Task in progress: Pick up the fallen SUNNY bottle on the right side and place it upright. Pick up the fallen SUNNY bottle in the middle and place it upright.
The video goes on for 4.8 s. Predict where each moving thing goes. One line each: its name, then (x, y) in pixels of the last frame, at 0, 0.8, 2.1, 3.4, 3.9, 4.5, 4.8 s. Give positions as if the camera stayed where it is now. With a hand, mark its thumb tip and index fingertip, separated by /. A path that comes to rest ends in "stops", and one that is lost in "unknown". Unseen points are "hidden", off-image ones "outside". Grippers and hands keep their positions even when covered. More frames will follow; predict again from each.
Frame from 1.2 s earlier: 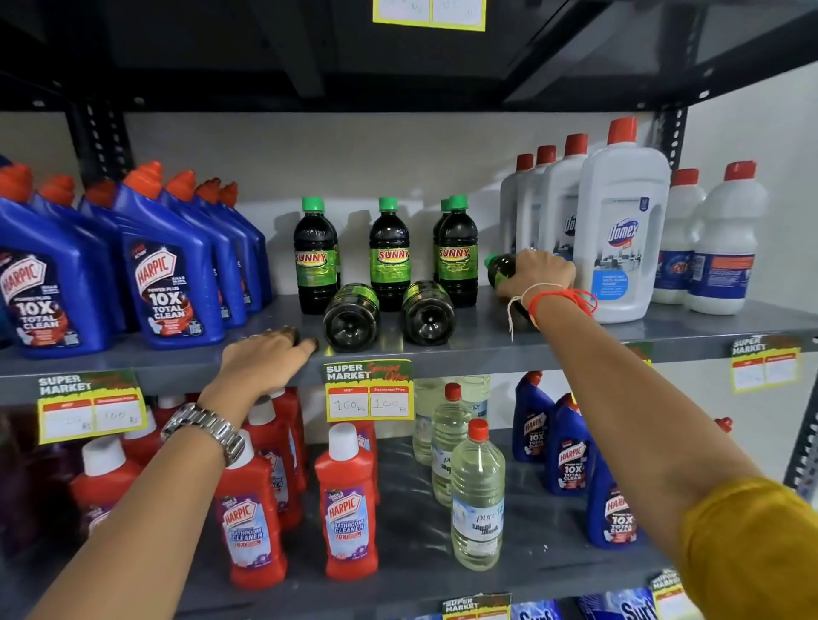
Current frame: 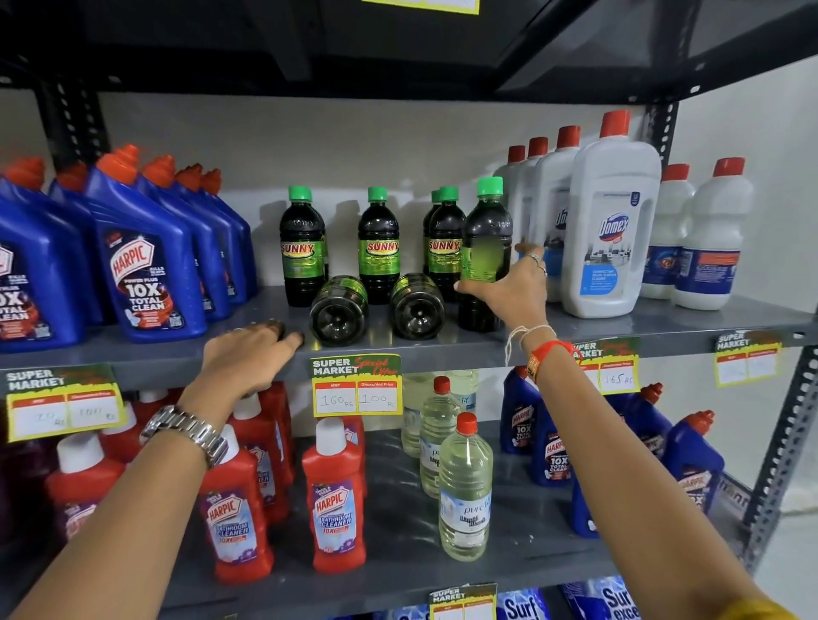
dark SUNNY bottle with green cap: (417, 306) (417, 306) (412, 309) (401, 261) (398, 260) (397, 260) (388, 258)
left hand: (264, 365)/(296, 330) (275, 357)/(294, 330) (298, 329)/(283, 339) (289, 339)/(288, 335) (292, 334)/(287, 336) (287, 339)/(286, 336) (274, 347)/(279, 335)
right hand: (455, 282)/(517, 251) (469, 283)/(500, 261) (377, 298)/(397, 285) (362, 281)/(436, 228) (375, 279)/(427, 241) (381, 265)/(429, 227) (341, 237)/(358, 208)

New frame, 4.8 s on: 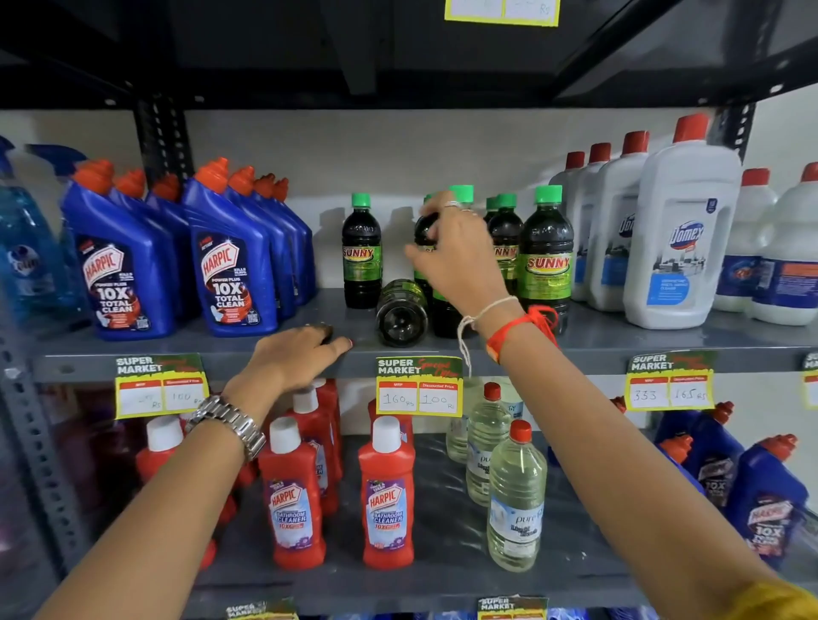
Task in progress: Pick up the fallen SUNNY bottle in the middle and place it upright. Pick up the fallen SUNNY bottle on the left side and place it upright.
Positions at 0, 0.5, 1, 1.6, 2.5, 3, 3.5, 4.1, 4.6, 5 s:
dark SUNNY bottle with green cap: (401, 311) (397, 314) (400, 302) (363, 262) stops
left hand: (343, 346)/(341, 334) (345, 340)/(322, 341) (341, 339)/(318, 348) (342, 339)/(325, 333) (342, 340)/(326, 339) (342, 340)/(327, 334) (344, 335)/(318, 301) (375, 325)/(350, 293) (370, 325)/(349, 292) (371, 318)/(344, 291)
right hand: (410, 243)/(426, 215) (370, 306)/(400, 300) (354, 286)/(383, 262) (341, 273)/(375, 212) (365, 300)/(381, 264) (348, 299)/(380, 263) (437, 290)/(452, 278) (444, 317)/(477, 284) (434, 314)/(461, 286) (443, 309)/(477, 273)

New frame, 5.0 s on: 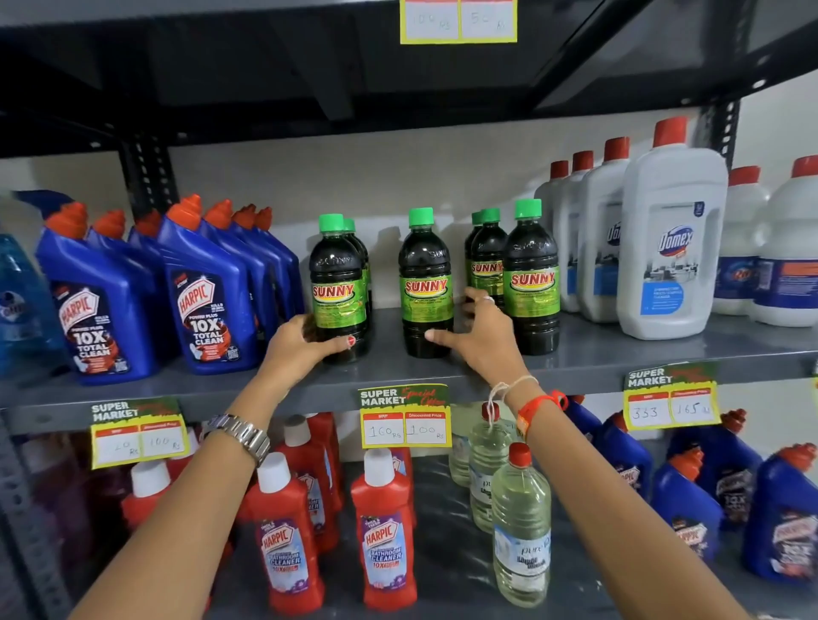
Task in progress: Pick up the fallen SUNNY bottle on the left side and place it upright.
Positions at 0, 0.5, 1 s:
left hand: (354, 345)/(327, 318) (350, 376)/(303, 350) (348, 381)/(305, 372)
right hand: (427, 332)/(462, 292) (511, 312)/(558, 275) (501, 326)/(542, 298)

